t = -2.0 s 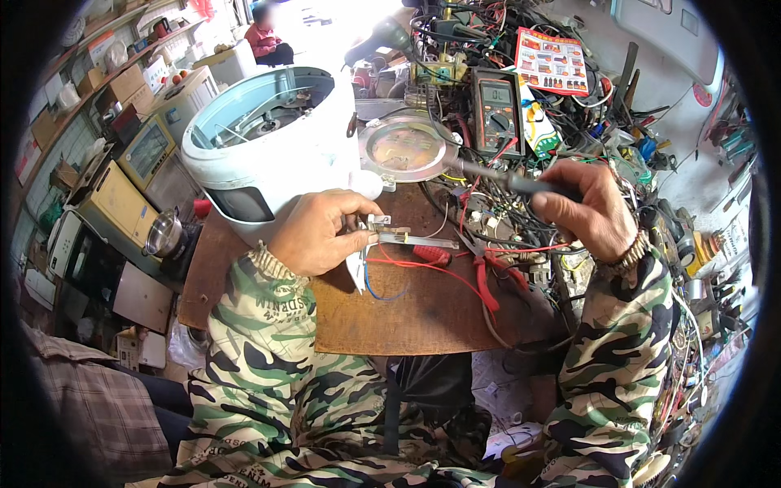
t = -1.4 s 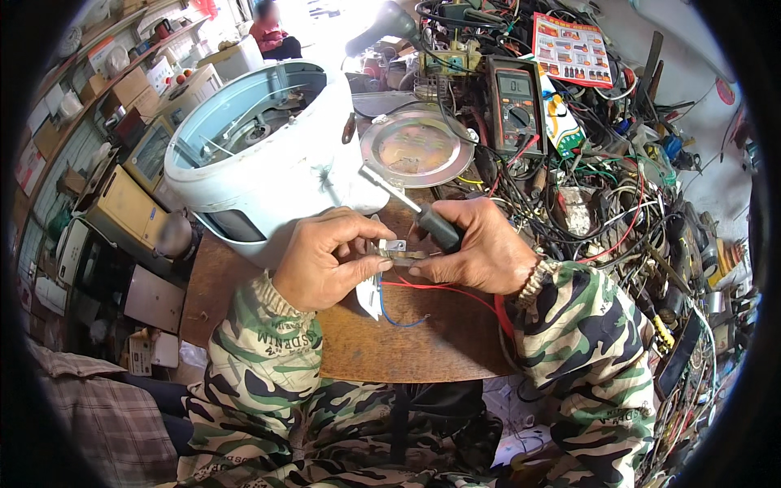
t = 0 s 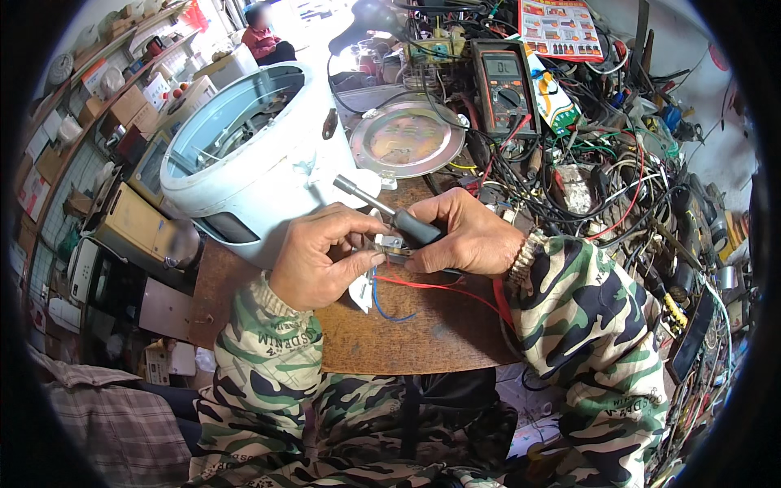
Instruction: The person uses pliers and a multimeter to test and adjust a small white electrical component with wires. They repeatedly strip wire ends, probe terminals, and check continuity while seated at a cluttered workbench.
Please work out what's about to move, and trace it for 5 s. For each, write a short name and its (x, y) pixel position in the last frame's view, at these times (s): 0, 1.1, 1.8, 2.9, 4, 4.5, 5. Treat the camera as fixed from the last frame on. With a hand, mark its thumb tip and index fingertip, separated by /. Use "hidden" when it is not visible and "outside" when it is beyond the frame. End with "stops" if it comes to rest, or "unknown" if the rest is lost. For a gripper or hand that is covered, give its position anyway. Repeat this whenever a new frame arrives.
black-handled socket driver: (397, 217) (472, 217) (446, 229) (452, 217) (456, 213) (455, 215) (460, 225)
white cooker switch panel with metal lever and wires: (372, 264) (369, 256) (368, 257) (376, 251) (377, 246) (375, 244) (377, 251)
left hand: (373, 259)/(377, 235) (372, 248)/(370, 224) (373, 249)/(371, 223) (374, 243)/(378, 217) (374, 225)/(382, 207) (373, 228)/(379, 209) (377, 233)/(382, 215)
right hand: (408, 270)/(404, 257) (489, 235)/(495, 214) (463, 242)/(481, 222) (474, 222)/(468, 201) (472, 230)/(467, 202) (467, 226)/(464, 199) (463, 253)/(475, 234)

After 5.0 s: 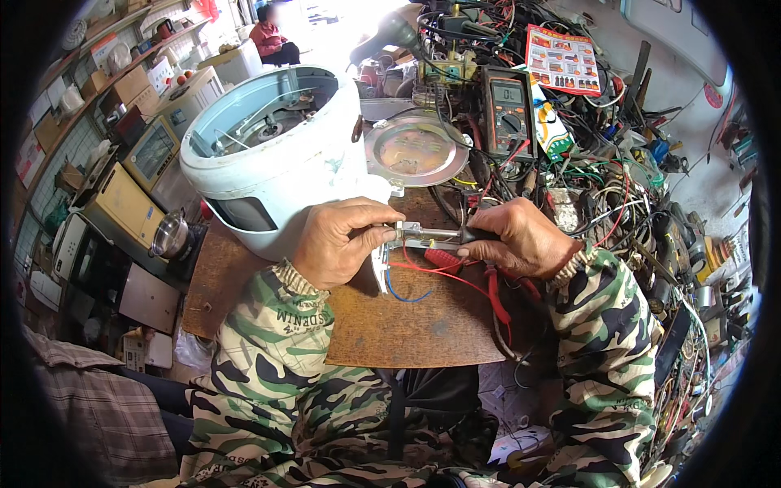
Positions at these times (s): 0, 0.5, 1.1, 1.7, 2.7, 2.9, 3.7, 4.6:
black-handled socket driver: (465, 233) (464, 229) (462, 223) (459, 231) (460, 224) (463, 227) (469, 234) (514, 212)
right hand: (467, 258)/(477, 242) (466, 251)/(476, 229) (468, 241)/(476, 216) (457, 246)/(477, 232) (455, 237)/(485, 221) (460, 240)/(488, 228) (464, 240)/(485, 238) (525, 207)/(540, 195)

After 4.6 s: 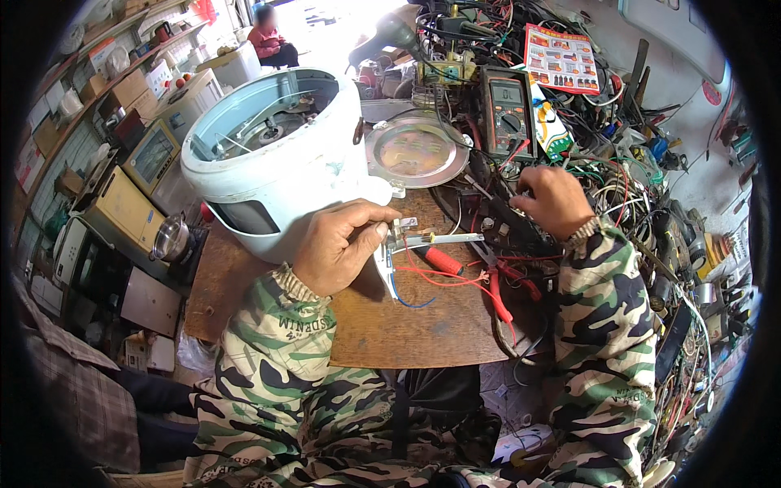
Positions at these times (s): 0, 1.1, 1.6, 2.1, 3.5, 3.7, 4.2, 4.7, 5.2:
white cooker switch panel with metal lever and wires: (389, 253) (385, 262) (390, 257) (390, 259) (378, 247) (361, 255) (324, 291) (318, 293) (321, 299)
left hand: (382, 228)/(391, 218) (384, 250)/(381, 234) (409, 296)/(402, 215) (409, 293)/(400, 220) (389, 280)/(376, 223) (385, 287)/(353, 228) (340, 306)/(303, 262) (332, 295)/(293, 250) (468, 329)/(481, 306)
right hand: (514, 202)/(529, 190) (401, 247)/(401, 228) (416, 246)/(409, 221) (416, 246)/(414, 223) (553, 187)/(554, 169) (537, 255)/(538, 244) (541, 319)/(549, 314) (486, 392)/(495, 392) (469, 395)/(478, 391)

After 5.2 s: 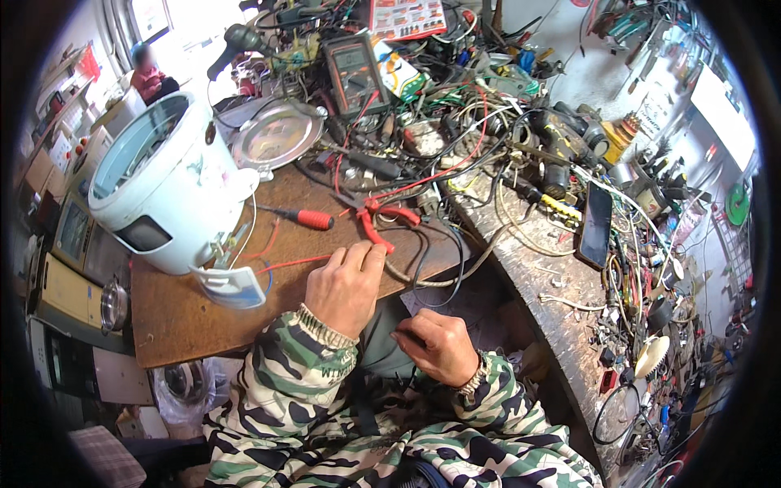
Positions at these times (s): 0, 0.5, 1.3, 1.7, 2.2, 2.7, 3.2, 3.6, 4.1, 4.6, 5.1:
multimeter probe with red lead: hidden hidden hidden hidden (404, 65) (337, 309) (304, 313) (295, 315) (268, 255) (333, 328) (333, 326)
multimeter probe with black lead: hidden hidden hidden hidden (408, 66) (337, 301) (284, 354) (278, 350) (250, 321) (295, 360) (294, 372)
left hand: (372, 274)/(376, 248) (308, 308)/(303, 299) (302, 318)/(301, 309) (307, 319)/(307, 312) (336, 348)/(317, 316) (363, 353)/(365, 314) (290, 338)/(308, 322) (286, 336)/(307, 312) (255, 306)/(260, 274) (311, 357)/(312, 333) (291, 365)/(306, 368)
right hand: (399, 338)/(406, 332) (361, 358)/(366, 346) (300, 309)/(292, 288) (466, 78)/(465, 57) (445, 60)/(435, 49) (356, 257)/(336, 246) (321, 256)/(306, 247) (322, 277)/(295, 264) (338, 389)/(374, 373) (301, 341)/(296, 326) (317, 365)/(296, 315)

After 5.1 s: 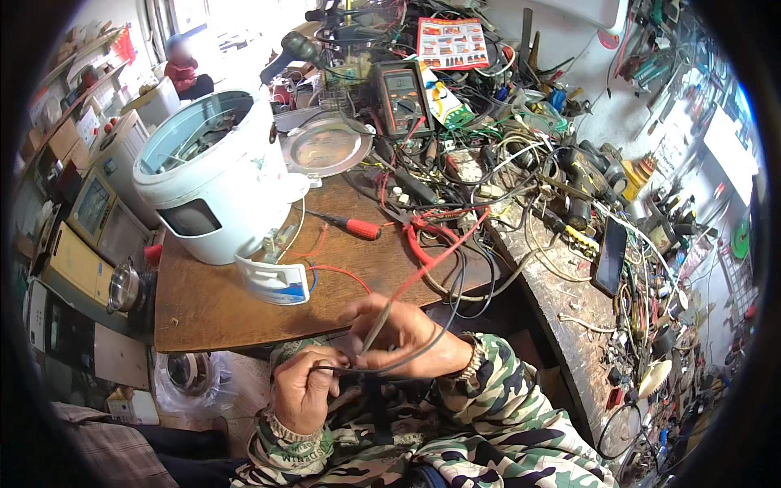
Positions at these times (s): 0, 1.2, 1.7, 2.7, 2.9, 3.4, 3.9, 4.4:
white cooker switch panel with metal lever and wires: (273, 274) (273, 274) (273, 274) (273, 274) (273, 274) (273, 274) (283, 262) (288, 259)
multimeter probe with red lead: (376, 327) (449, 378) (500, 282) (335, 209) (328, 211) (323, 211) (328, 208) (335, 196)
multimeter probe with black lead: (327, 370) (354, 426) (225, 340) (219, 244) (221, 244) (225, 251) (221, 263) (222, 281)
left hand: (328, 362)/(338, 368) (370, 425)/(361, 432) (244, 339)/(240, 325) (248, 248)/(233, 235) (249, 245)/(235, 237) (253, 249)/(242, 243) (256, 256)/(258, 235) (254, 265)/(252, 251)
right hand: (356, 363)/(341, 314) (447, 356)/(434, 359) (494, 302)/(481, 282) (312, 223)/(304, 228) (309, 223)/(301, 239) (307, 219)/(293, 229) (311, 217)/(291, 219) (315, 206)/(295, 214)

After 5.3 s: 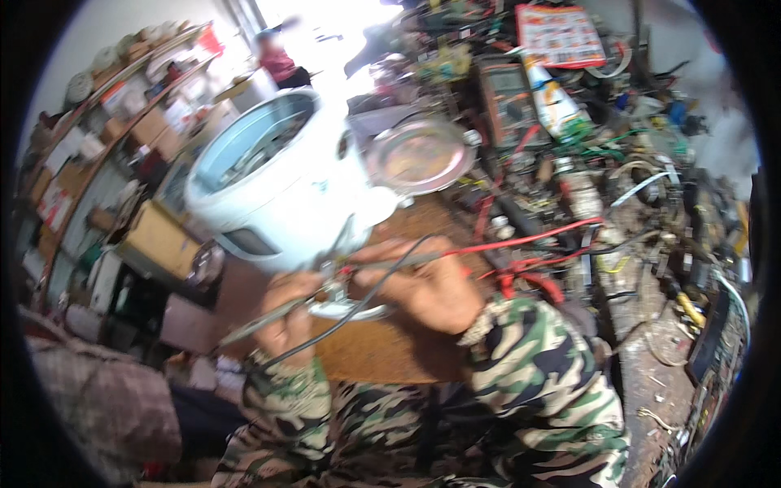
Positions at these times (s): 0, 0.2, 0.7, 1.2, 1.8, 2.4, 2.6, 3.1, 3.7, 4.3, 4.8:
white cooker switch panel with metal lever and wires: (344, 303) (341, 301) (340, 303) (339, 305) (340, 303) (342, 303) (339, 302) (332, 304) (330, 305) (334, 322) (334, 322)
multimeter probe with red lead: (393, 261) (392, 265) (394, 265) (399, 260) (400, 252) (395, 256) (393, 255) (395, 256) (402, 256) (461, 183) (481, 196)
multimeter probe with black lead: (270, 317) (269, 321) (269, 324) (274, 318) (272, 308) (272, 310) (271, 312) (272, 314) (276, 312) (272, 252) (438, 224)
left hand: (302, 302)/(307, 289) (300, 304)/(305, 291) (302, 305)/(304, 292) (314, 299)/(313, 284) (310, 291)/(312, 274) (302, 295)/(311, 281) (303, 295)/(308, 283) (302, 298)/(309, 283) (314, 296)/(315, 278) (295, 270)/(304, 261) (387, 255)/(388, 221)
right hand: (362, 279)/(352, 264) (359, 284)/(348, 269) (362, 284)/(352, 268) (369, 274)/(360, 262) (366, 265)/(358, 254) (363, 270)/(354, 260) (361, 272)/(350, 263) (366, 271)/(358, 258) (370, 270)/(363, 256) (431, 195)/(427, 203) (454, 182)/(446, 199)

